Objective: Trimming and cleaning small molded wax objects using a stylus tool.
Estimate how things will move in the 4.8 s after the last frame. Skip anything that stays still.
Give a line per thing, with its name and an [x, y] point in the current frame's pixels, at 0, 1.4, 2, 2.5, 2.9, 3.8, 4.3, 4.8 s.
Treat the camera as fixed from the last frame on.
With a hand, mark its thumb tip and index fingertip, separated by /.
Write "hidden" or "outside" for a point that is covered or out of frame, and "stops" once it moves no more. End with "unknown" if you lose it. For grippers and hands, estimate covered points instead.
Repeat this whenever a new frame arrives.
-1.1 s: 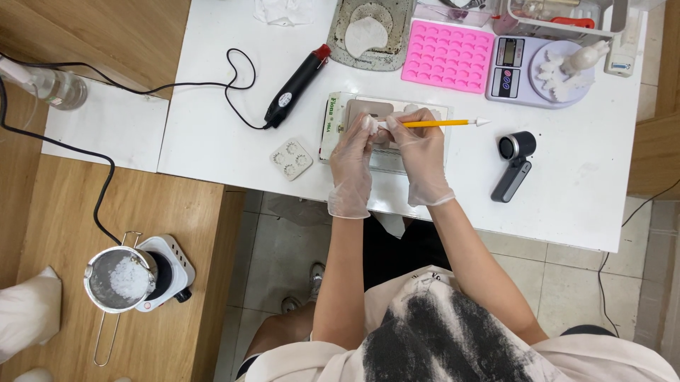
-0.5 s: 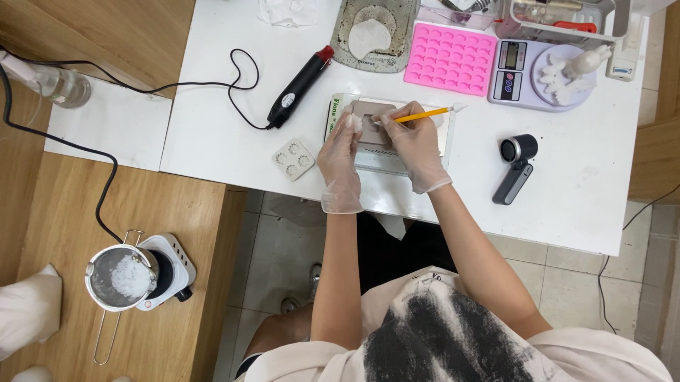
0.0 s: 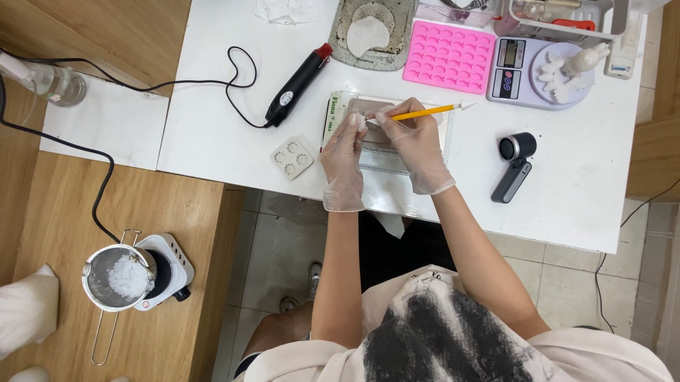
yellow stylus tool with white tips: [421, 112] [428, 113] [425, 112] [425, 114] [422, 114] [412, 136] [418, 120] [411, 114]
left hand: [353, 119]/[354, 112] [363, 120]/[360, 112] [363, 121]/[360, 113] [359, 121]/[357, 111] [349, 122]/[350, 114] [342, 125]/[339, 117] [346, 127]/[344, 120] [345, 127]/[343, 121]
right hand: [380, 115]/[389, 118] [390, 110]/[398, 116] [386, 110]/[395, 116] [387, 113]/[395, 118] [388, 114]/[393, 119] [376, 141]/[382, 138] [382, 116]/[391, 117] [376, 118]/[385, 119]

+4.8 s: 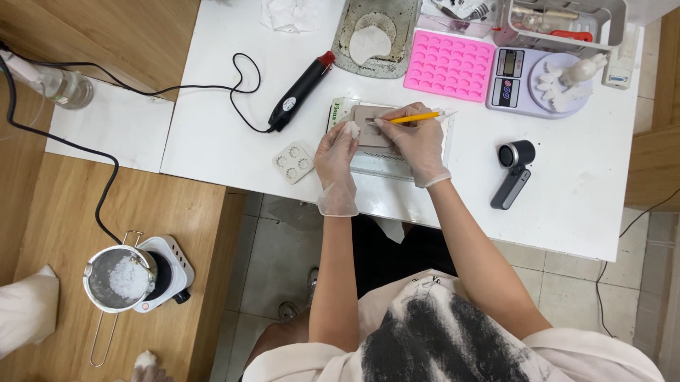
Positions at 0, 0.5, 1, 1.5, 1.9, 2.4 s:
yellow stylus tool with white tips: [412, 118] [408, 104] [410, 110] [479, 100] [475, 92] [465, 103]
small white molded wax piece: [352, 129] [352, 130] [352, 131] [354, 132] [357, 134] [366, 129]
left hand: [348, 131]/[346, 125] [348, 132]/[346, 125] [349, 133]/[347, 125] [351, 133]/[350, 126] [353, 133]/[353, 126] [362, 133]/[360, 120]
right hand: [378, 122]/[386, 123] [379, 110]/[388, 110] [379, 116]/[389, 116] [451, 91]/[438, 98] [441, 91]/[432, 99] [425, 105]/[420, 110]

